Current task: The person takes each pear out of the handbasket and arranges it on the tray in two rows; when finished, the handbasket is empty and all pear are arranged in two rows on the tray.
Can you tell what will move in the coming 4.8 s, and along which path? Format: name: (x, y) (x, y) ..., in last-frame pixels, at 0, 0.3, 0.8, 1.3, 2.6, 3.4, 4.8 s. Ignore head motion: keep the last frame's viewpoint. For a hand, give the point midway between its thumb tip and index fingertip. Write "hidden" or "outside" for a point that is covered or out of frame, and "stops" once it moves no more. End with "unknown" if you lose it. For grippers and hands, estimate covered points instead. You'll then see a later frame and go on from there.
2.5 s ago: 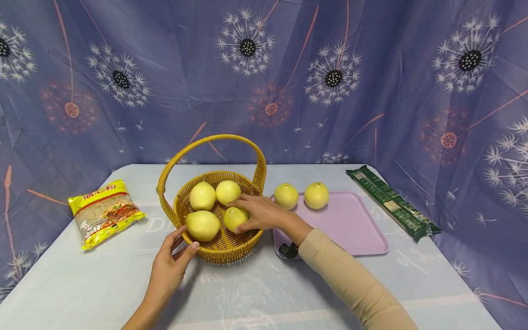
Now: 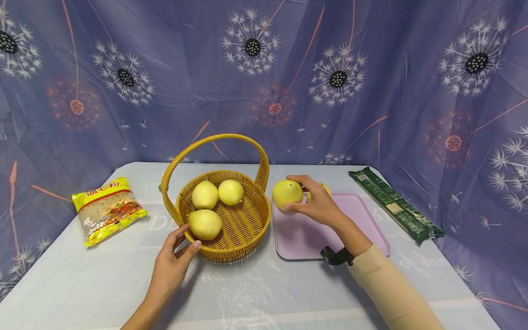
yellow pear: (287, 194) (302, 192) (331, 192) (344, 192) (351, 198) stops
right hand: (286, 193) (302, 190) (333, 188) (347, 187) (355, 191) stops

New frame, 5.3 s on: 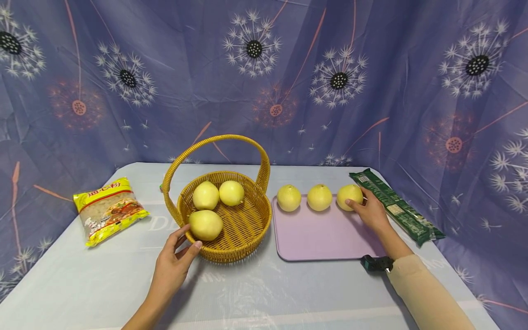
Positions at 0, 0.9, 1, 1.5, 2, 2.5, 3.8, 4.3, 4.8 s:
right hand: (357, 193) (329, 187) (319, 188) (262, 195) (227, 194) (206, 198) (197, 221) stops

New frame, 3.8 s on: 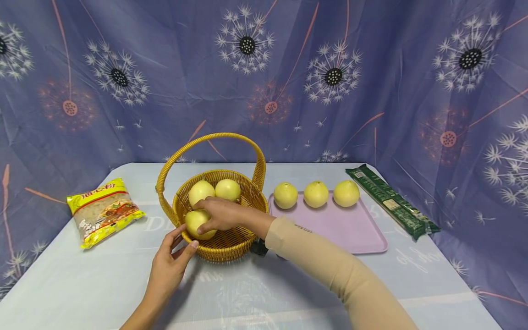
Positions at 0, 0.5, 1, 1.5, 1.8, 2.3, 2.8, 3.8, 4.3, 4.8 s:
yellow pear: (200, 225) (200, 225) (200, 224) (207, 221) (211, 222) (213, 224) stops
right hand: (193, 221) (194, 221) (197, 221) (204, 217) (208, 218) (209, 223) (208, 225) (204, 226) stops

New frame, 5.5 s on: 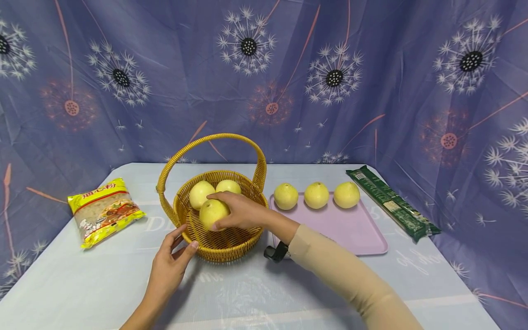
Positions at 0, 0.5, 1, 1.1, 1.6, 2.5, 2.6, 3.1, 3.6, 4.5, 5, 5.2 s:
yellow pear: (214, 214) (233, 197) (267, 190) (276, 192) (294, 201) (295, 216) (296, 217) (294, 221) (294, 224) stops
right hand: (208, 213) (228, 194) (265, 187) (273, 189) (294, 198) (296, 212) (296, 213) (294, 217) (293, 220) (291, 223) stops

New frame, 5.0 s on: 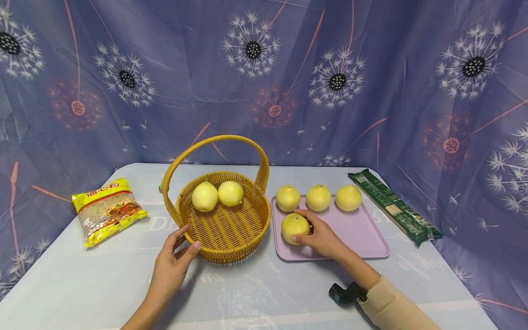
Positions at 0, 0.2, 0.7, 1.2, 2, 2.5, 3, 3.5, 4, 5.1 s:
right hand: (293, 225) (293, 225) (295, 224) (295, 224) (293, 224) (294, 224) (296, 217) (287, 206) (262, 198) (212, 175)

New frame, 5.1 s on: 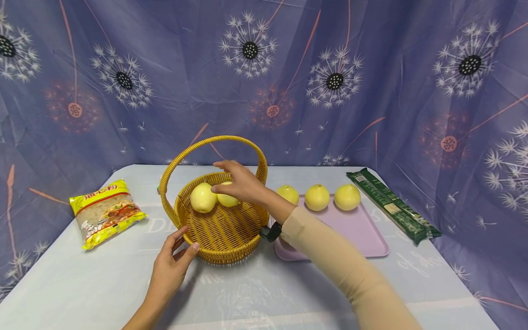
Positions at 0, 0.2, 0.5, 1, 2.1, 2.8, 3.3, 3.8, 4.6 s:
right hand: (210, 176) (207, 173) (209, 173) (214, 183) (218, 197) stops

